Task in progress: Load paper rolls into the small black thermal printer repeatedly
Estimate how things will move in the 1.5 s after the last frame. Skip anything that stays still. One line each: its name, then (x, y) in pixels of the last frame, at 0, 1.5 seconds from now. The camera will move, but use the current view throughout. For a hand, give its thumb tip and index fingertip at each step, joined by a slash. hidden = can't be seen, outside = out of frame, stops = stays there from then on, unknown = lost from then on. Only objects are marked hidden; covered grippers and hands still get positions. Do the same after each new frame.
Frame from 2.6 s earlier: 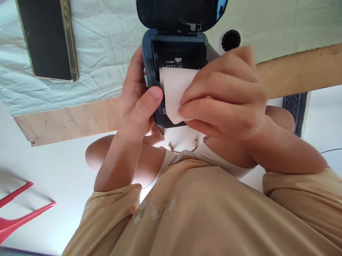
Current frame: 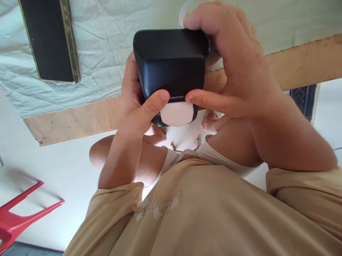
small black thermal printer: (170, 75) (166, 67)
white paper roll with narrow core: (177, 113) (174, 106)
right hand: (184, 98)/(175, 32) (196, 89)/(167, 29)

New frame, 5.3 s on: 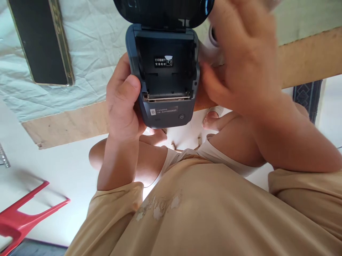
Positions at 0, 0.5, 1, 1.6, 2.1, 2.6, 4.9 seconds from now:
white paper roll with wide black core: (210, 44) (226, 21) (240, 26) (234, 34) (237, 30) (183, 64) (172, 92)
left hand: (139, 71)/(152, 51) (115, 40)/(144, 28) (130, 73)/(152, 53) unknown
right hand: (210, 57)/outside (220, 37)/(213, 9) outside (228, 34)/(218, 1) (227, 36)/outside (172, 75)/(177, 53) unknown

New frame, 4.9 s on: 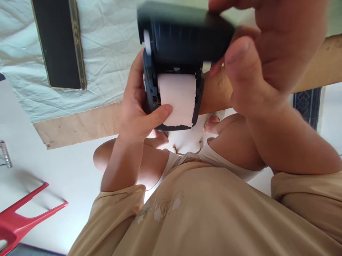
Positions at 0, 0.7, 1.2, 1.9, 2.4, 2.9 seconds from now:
small black thermal printer: (174, 75) (174, 84) stops
white paper roll with wide black core: (177, 96) (178, 119) stops
left hand: (160, 121)/(146, 54) (145, 116)/(151, 56) (147, 100)/(154, 58) (148, 102)/(155, 57) (146, 110)/(156, 58) (110, 80)/(150, 72)

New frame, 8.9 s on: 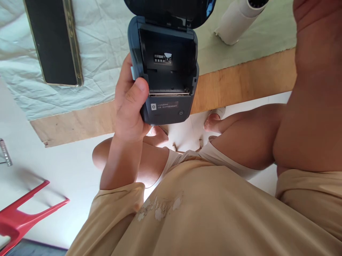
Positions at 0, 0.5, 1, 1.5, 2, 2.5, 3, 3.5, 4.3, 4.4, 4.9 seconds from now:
white paper roll with narrow core: hidden (235, 74) (207, 98) (187, 76) (169, 58) (172, 70) (170, 84) (172, 90) (172, 110) (171, 115) (169, 117)
left hand: (127, 78)/(150, 51) (127, 81)/(150, 54) (130, 84)/(150, 52) (123, 85)/(151, 53) (129, 85)/(150, 59) (130, 88)/(153, 64) (148, 108)/(143, 62) (152, 124)/(140, 62) (145, 113)/(143, 57) (119, 102)/(141, 50) (135, 96)/(147, 53)

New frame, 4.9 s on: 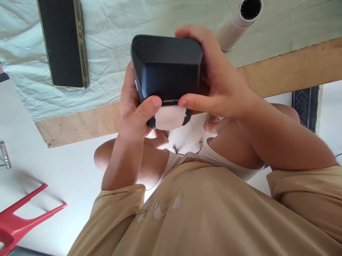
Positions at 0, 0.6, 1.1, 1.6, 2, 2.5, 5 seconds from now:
white paper roll with narrow core: (170, 117) (170, 116) (170, 117) (170, 116) (171, 117) (171, 117) outside
left hand: (139, 97)/(150, 58) (140, 102)/(151, 58) (140, 79)/(159, 52) (110, 77)/(155, 55) (108, 33)/(152, 16) (115, 71)/(150, 68) (105, 68)/(163, 63)
right hand: (175, 105)/(169, 36) (174, 103)/(170, 36) (176, 104)/(170, 37) (177, 104)/(171, 39) (177, 103)/(170, 39) (177, 103)/(171, 39) outside

